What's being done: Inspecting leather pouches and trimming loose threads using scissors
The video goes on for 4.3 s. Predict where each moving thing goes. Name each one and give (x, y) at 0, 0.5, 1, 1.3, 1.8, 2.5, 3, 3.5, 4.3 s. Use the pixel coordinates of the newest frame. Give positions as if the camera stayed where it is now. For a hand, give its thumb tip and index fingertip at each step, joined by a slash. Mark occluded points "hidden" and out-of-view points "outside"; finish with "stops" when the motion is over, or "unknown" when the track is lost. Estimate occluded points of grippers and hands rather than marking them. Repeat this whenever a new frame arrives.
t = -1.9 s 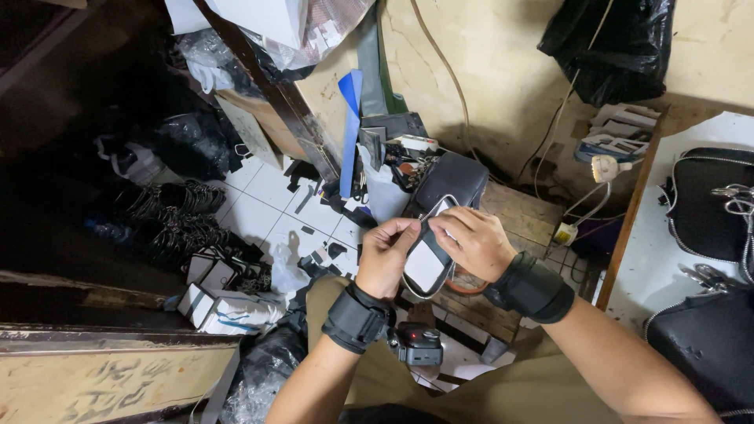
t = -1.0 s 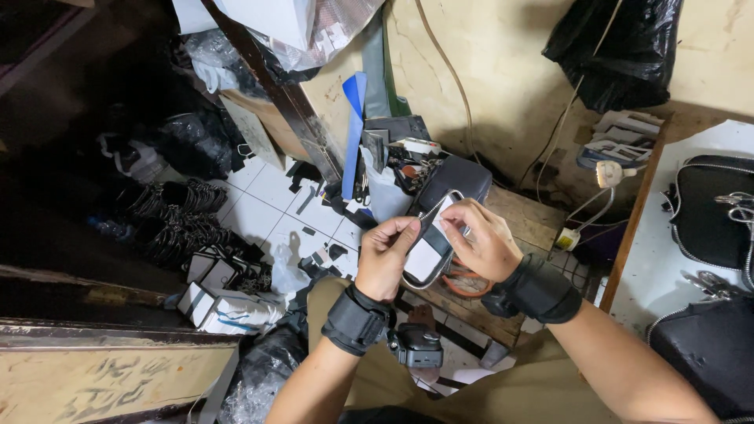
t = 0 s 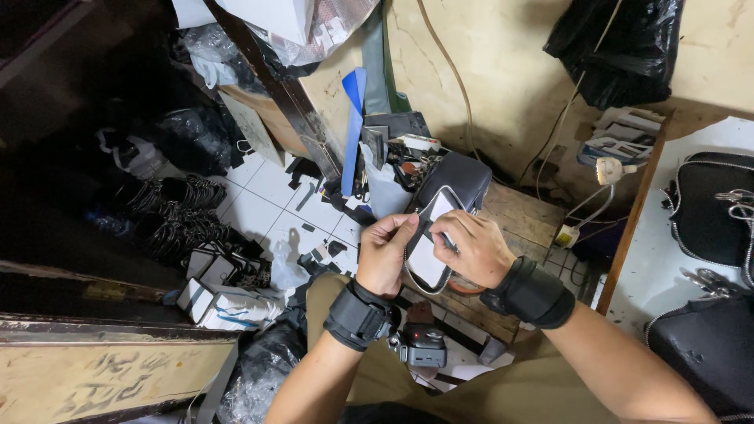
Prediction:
black zippered pouch with white panel: (432, 241) (434, 243) (432, 240) (432, 240) (430, 238) (404, 208) (422, 234) (437, 248) (439, 252)
left hand: (415, 215)/(418, 216) (417, 216)/(420, 217) (418, 212)/(421, 216) (422, 213)/(424, 216) (419, 213)/(422, 214) (359, 207)/(367, 209) (406, 212)/(392, 175) (420, 223)/(417, 212) (417, 231)/(408, 195)
right hand: (438, 232)/(433, 229) (431, 235)/(430, 233) (431, 233)/(427, 229) (432, 234)/(430, 235) (430, 235)/(431, 230) (430, 230)/(446, 183) (450, 213)/(439, 201) (445, 217)/(435, 208) (443, 212)/(443, 206)

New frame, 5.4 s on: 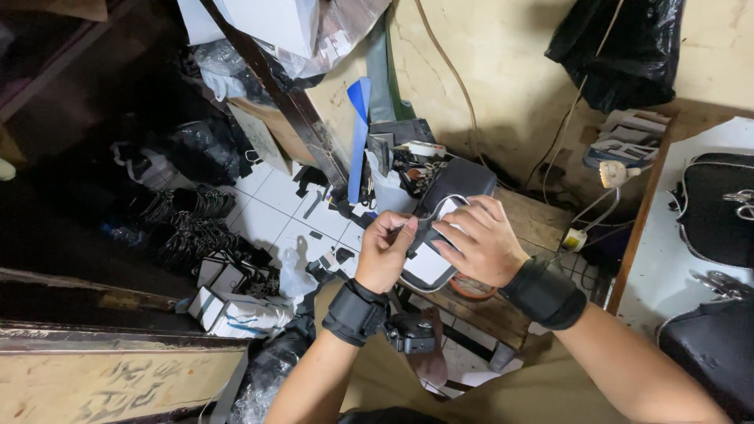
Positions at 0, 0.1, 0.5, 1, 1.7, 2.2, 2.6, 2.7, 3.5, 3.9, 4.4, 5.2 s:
right hand: (433, 240)/(435, 227) (433, 239)/(434, 232) (446, 223)/(441, 225) (446, 225)/(441, 222) (443, 243)/(434, 239) (434, 233)/(430, 231) (438, 232)/(436, 232) (440, 232)/(439, 231) (436, 230)/(436, 229) (440, 231)/(441, 228) stops

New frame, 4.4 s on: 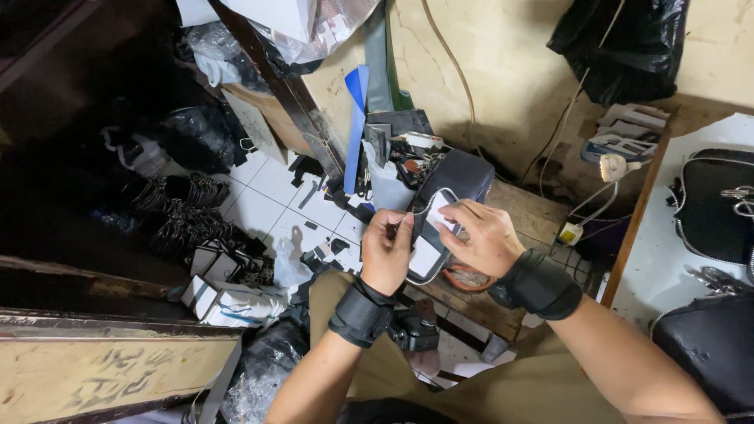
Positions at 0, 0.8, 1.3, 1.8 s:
right hand: (441, 223)/(442, 217) (443, 225)/(446, 224) (441, 223)/(442, 224) (428, 239)/(426, 226)

